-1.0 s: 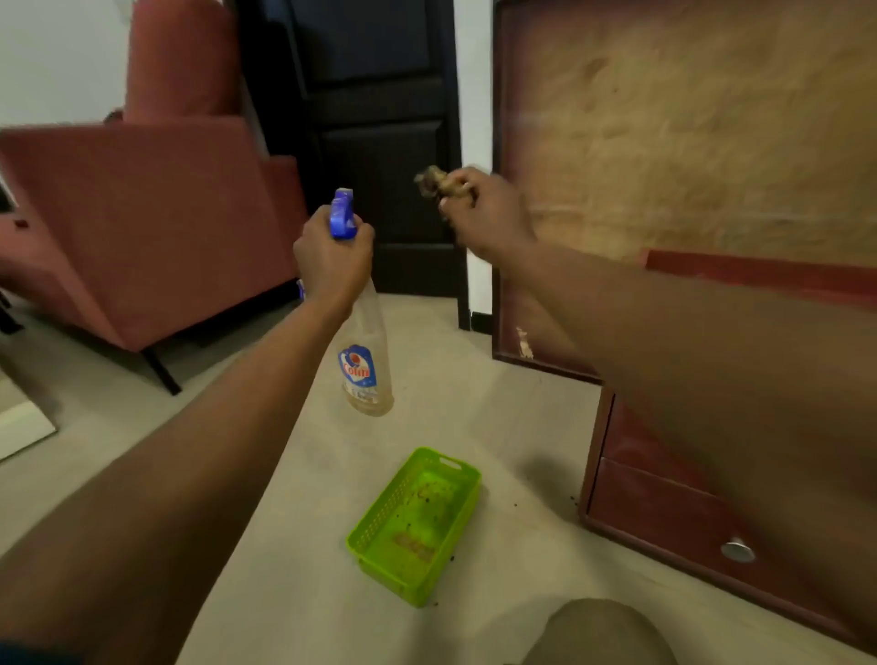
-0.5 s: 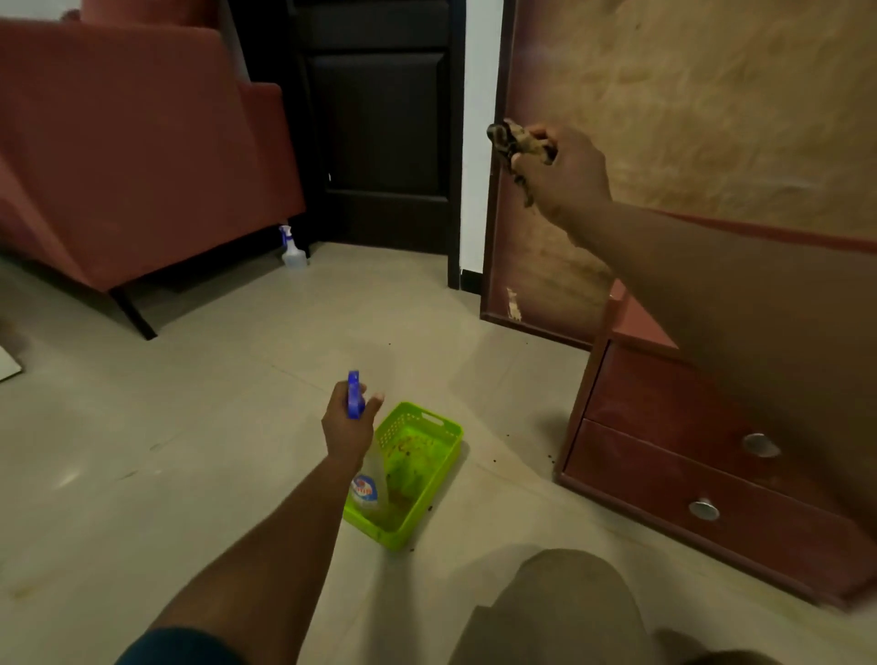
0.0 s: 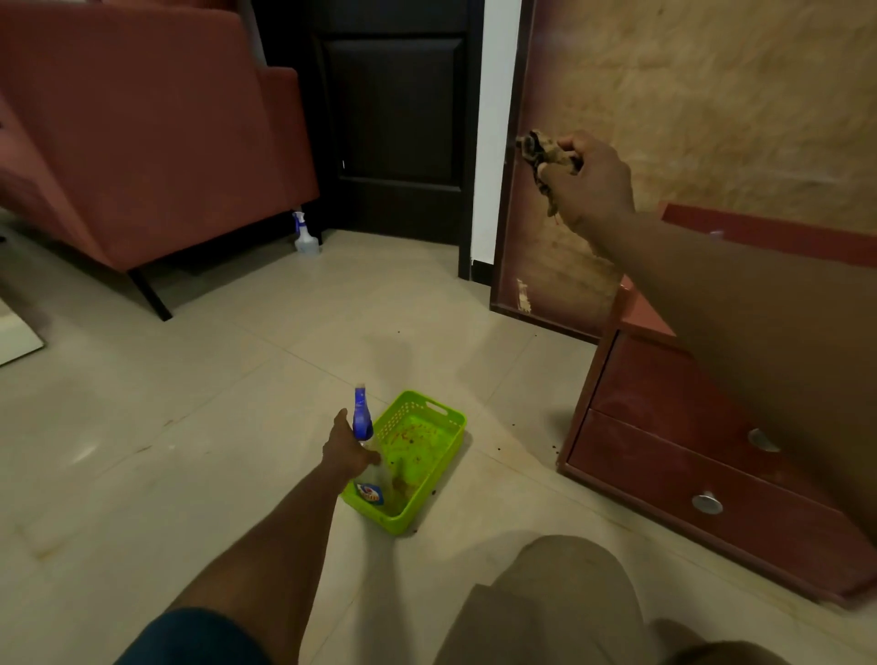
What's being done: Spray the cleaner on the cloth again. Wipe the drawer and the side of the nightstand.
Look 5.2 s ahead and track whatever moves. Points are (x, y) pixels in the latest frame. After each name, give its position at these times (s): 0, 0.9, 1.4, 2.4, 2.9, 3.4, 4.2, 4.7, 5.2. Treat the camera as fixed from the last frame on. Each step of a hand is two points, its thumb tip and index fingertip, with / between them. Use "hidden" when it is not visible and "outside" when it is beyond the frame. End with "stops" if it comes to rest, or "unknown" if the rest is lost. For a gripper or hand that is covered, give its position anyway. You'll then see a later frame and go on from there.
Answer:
brown and black patterned cloth: (547, 158) (750, 86) outside (771, 431) (752, 426) (758, 456) (692, 486) (712, 508) (709, 493)
left hand: (381, 466)/(348, 423) (638, 125)/(620, 89) (664, 269)/(630, 245) (663, 266)/(637, 242) (666, 264)/(640, 244) stops
right hand: (550, 166)/(544, 147) (776, 102)/(768, 74) outside (738, 413)/(736, 425) (779, 422)/(761, 413) (772, 455)/(788, 448) (707, 473)/(697, 462) (715, 499)/(715, 492) (731, 491)/(712, 474)

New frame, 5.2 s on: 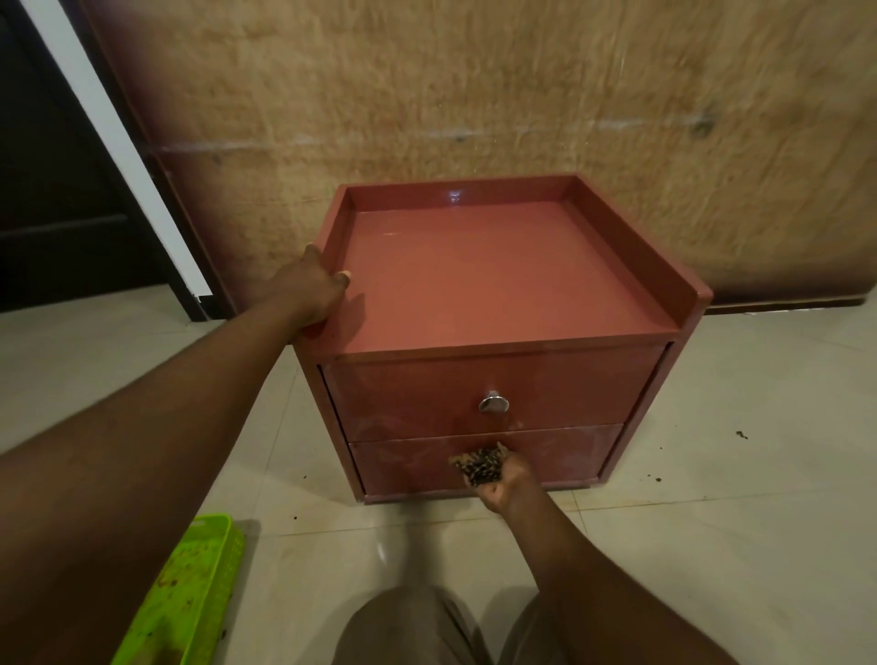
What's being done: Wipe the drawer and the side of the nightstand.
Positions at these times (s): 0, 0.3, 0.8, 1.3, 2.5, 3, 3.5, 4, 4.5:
brown and black patterned cloth: (481, 465) (469, 470) (491, 460) (666, 293) (541, 34) outside outside (68, 513) (151, 605)
left hand: (346, 268)/(318, 251) (344, 268)/(317, 254) (346, 262)/(325, 251) (382, 182)/(347, 121) (200, 138)/(118, 23) outside outside (21, 585)/outside (12, 589)/outside
right hand: (496, 451)/(476, 447) (482, 453)/(468, 456) (503, 440)/(490, 446) (692, 238)/(682, 245) (520, 61)/(538, 12) outside outside (65, 525)/(74, 497) (160, 606)/(151, 584)

